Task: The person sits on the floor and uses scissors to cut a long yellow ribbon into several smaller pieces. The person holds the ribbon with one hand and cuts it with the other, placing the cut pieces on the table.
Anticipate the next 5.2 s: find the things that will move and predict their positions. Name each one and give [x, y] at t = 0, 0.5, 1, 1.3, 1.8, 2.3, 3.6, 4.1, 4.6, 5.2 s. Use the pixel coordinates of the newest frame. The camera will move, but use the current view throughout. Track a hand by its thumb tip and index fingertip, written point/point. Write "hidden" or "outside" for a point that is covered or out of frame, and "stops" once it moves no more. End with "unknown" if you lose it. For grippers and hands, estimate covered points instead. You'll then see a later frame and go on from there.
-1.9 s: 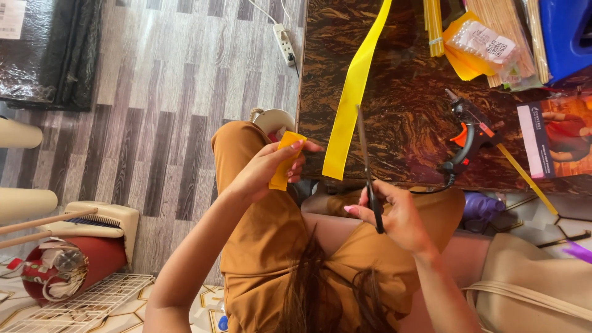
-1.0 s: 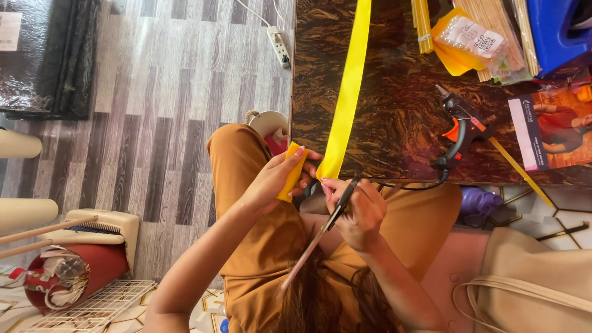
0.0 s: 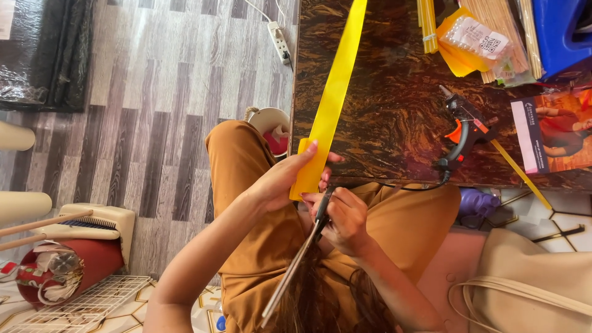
black-handled scissors: [313, 235] [365, 182] [337, 171] [328, 174] [328, 168] [327, 167] [324, 164] [345, 117] [348, 120] [449, 174]
long yellow ribbon: [335, 93] [316, 92] [305, 91] [299, 93] [297, 93] [294, 93] [300, 2] [300, 2] [300, 2] outside
stack of yellow ribbon pieces: [300, 170] [276, 166] [260, 170] [257, 171] [255, 172] [251, 170] [262, 172] [289, 169] [294, 163] [281, 4]
left hand: [313, 143]/[338, 160] [292, 144]/[307, 158] [279, 151]/[294, 164] [275, 152]/[289, 166] [272, 153]/[287, 167] [270, 152]/[285, 164] [275, 156]/[291, 167] [295, 155]/[313, 147] [311, 150]/[317, 152] [301, 22]/[295, 2]
right hand: [306, 200]/[315, 214] [367, 215]/[366, 211] [343, 187]/[360, 194] [332, 190]/[349, 195] [331, 183]/[349, 190] [329, 182]/[349, 190] [324, 182]/[341, 188] [321, 161]/[329, 141] [322, 152]/[336, 143] [401, 193]/[413, 193]

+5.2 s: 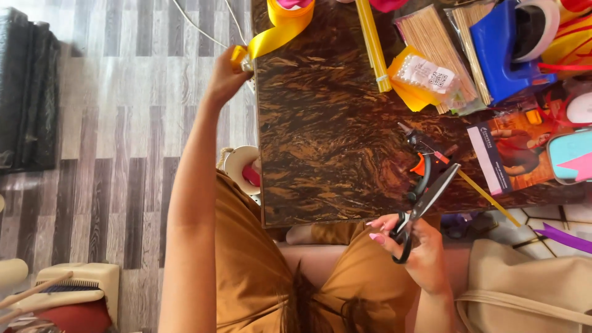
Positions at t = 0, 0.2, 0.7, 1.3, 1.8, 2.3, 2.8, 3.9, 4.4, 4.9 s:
black-handled scissors: [416, 211] [417, 211] [374, 200] [354, 190] [344, 198] [325, 248] [302, 244] [279, 241] stops
long yellow ribbon: [273, 38] [274, 53] [280, 130] [320, 160] [304, 166] [264, 178] [254, 174] [249, 173] [252, 171] [255, 169]
stack of yellow ribbon pieces: [238, 55] [223, 78] [248, 151] [302, 182] [277, 209] [231, 229] [214, 231] [205, 233] stops
left hand: [259, 70]/[251, 51] [246, 87]/[239, 88] [275, 158]/[270, 165] [326, 186]/[321, 180] [301, 211]/[295, 202] [260, 233]/[258, 228] [243, 234]/[242, 228] [233, 237]/[234, 229] [230, 238]/[232, 232] [230, 238]/[232, 234]
right hand: [374, 233]/[386, 233] [378, 233]/[389, 231] [332, 230]/[346, 220] [321, 200]/[337, 203] [306, 221]/[319, 213] [335, 286]/[342, 270] [309, 266]/[330, 258] [284, 262]/[306, 256] [287, 262]/[309, 257] [289, 268]/[311, 266]

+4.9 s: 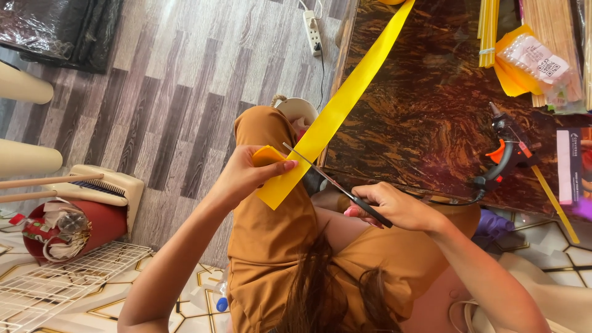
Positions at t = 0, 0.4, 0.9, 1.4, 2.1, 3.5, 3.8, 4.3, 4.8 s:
black-handled scissors: [339, 187] [335, 184] [331, 181] [335, 180] [372, 171] [433, 125] [450, 105] [448, 108] [469, 134]
long yellow ribbon: [343, 102] [344, 103] [344, 101] [353, 76] [353, 76] [428, 89] [429, 91] [424, 94] [420, 96]
stack of yellow ribbon pieces: [267, 157] [269, 158] [270, 159] [280, 170] [278, 145] [328, 143] [329, 151] [332, 152] [357, 180]
left hand: [295, 166]/[292, 165] [296, 168]/[293, 166] [295, 170]/[293, 168] [295, 166]/[296, 163] [291, 130]/[304, 122] [346, 117]/[362, 130] [338, 121]/[362, 134] [336, 121]/[360, 132] [371, 155]/[384, 168]
right hand: [343, 211]/[363, 216] [337, 206]/[356, 212] [333, 206]/[354, 212] [336, 203]/[354, 210] [368, 194]/[382, 204] [393, 149]/[410, 150] [408, 134]/[449, 133] [420, 150]/[452, 138] [411, 158]/[441, 150]

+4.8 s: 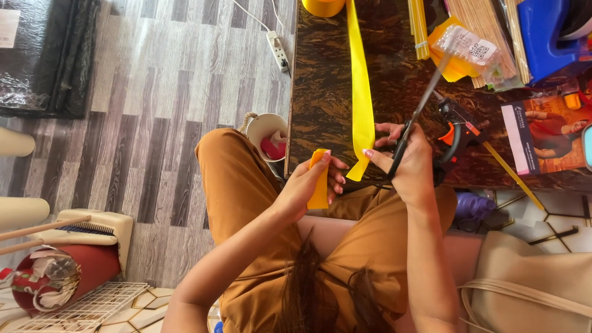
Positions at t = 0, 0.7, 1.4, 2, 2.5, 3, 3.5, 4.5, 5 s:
black-handled scissors: [412, 120] [383, 128] [385, 116] [384, 118] [384, 124] [352, 176] [313, 175] [307, 169] [308, 171]
long yellow ribbon: [361, 93] [347, 98] [353, 105] [355, 106] [336, 105] [302, 101] [294, 105] stops
stack of yellow ribbon pieces: [319, 179] [330, 169] [334, 176] [335, 178] [314, 176] [258, 176] [239, 185] stops
left hand: [327, 154]/[343, 165] [346, 149]/[350, 162] [352, 158]/[361, 169] [355, 163]/[363, 169] [333, 160]/[343, 170] [277, 152]/[288, 167] [256, 163]/[266, 174] [250, 165]/[261, 173] [252, 167]/[265, 172]
right hand: [365, 151]/[390, 139] [350, 162]/[372, 152] [352, 148]/[371, 143] [351, 153]/[369, 149] [365, 164]/[375, 158] [363, 195]/[373, 201] [319, 191]/[334, 196] [312, 184]/[333, 191] [313, 184]/[334, 195]

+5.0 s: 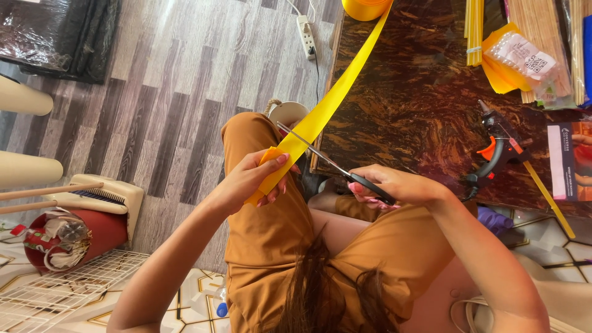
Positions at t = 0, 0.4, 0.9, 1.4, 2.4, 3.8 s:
black-handled scissors: [341, 170] [342, 170] [341, 170] [339, 169] [343, 164] [428, 203]
long yellow ribbon: [332, 100] [334, 100] [330, 98] [331, 100] [398, 89] [398, 89]
stack of yellow ribbon pieces: [265, 174] [267, 175] [265, 175] [268, 178] [280, 182] [360, 166]
left hand: [285, 158]/[295, 165] [288, 159]/[297, 168] [286, 158]/[294, 166] [289, 162]/[298, 169] [297, 165]/[307, 172] [373, 151]/[384, 148]
right hand: [346, 184]/[364, 197] [346, 186]/[364, 197] [348, 186]/[365, 197] [344, 183]/[359, 195] [340, 184]/[353, 189] [372, 202]/[401, 198]

